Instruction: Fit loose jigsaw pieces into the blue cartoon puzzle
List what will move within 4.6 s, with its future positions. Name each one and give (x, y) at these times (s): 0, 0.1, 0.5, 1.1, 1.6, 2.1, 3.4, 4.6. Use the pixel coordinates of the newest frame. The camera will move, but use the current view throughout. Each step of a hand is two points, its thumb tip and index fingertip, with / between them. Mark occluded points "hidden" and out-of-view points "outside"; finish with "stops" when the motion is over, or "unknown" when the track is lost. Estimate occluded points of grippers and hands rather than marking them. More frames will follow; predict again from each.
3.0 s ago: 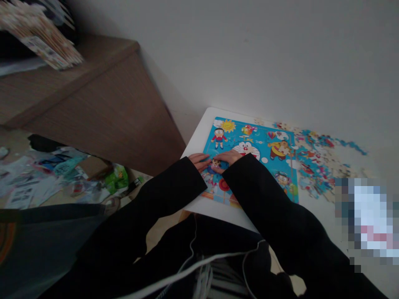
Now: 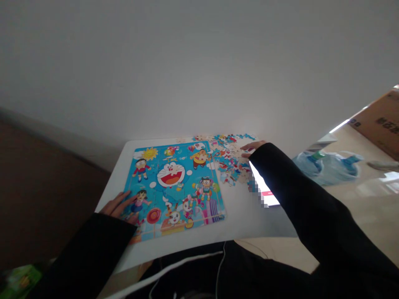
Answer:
blue jigsaw piece: hidden hidden hidden hidden (237, 183) (174, 210) (130, 209) (132, 210)
left hand: (135, 210)/(134, 196) (135, 210)/(135, 196) (134, 212)/(135, 196) (135, 214)/(135, 196) (135, 216)/(135, 195) (133, 236)/(128, 216) (130, 228)/(126, 215) (127, 220)/(132, 207)

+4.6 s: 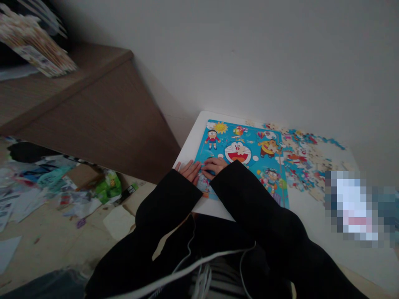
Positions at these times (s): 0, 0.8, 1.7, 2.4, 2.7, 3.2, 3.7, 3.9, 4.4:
left hand: (197, 174)/(201, 166) (197, 174)/(200, 163) (195, 176)/(198, 163) (196, 175)/(200, 163) (204, 193)/(203, 171) (202, 200)/(199, 179) (204, 193)/(201, 177) (206, 191)/(202, 177) (209, 194)/(204, 179)

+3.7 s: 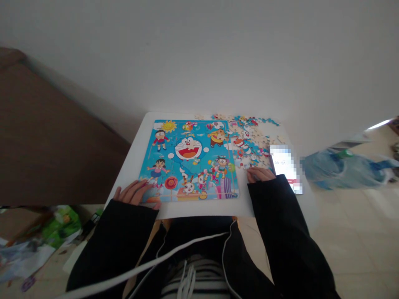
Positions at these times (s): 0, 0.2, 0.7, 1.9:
multicolored jigsaw piece: hidden hidden (241, 155) (175, 187)
left hand: (157, 200)/(151, 185) (160, 197)/(151, 184) (162, 200)/(154, 185) (166, 209)/(162, 197)
right hand: (249, 171)/(246, 170) (248, 162)/(245, 157) (240, 157)/(239, 149) (176, 192)/(170, 186)

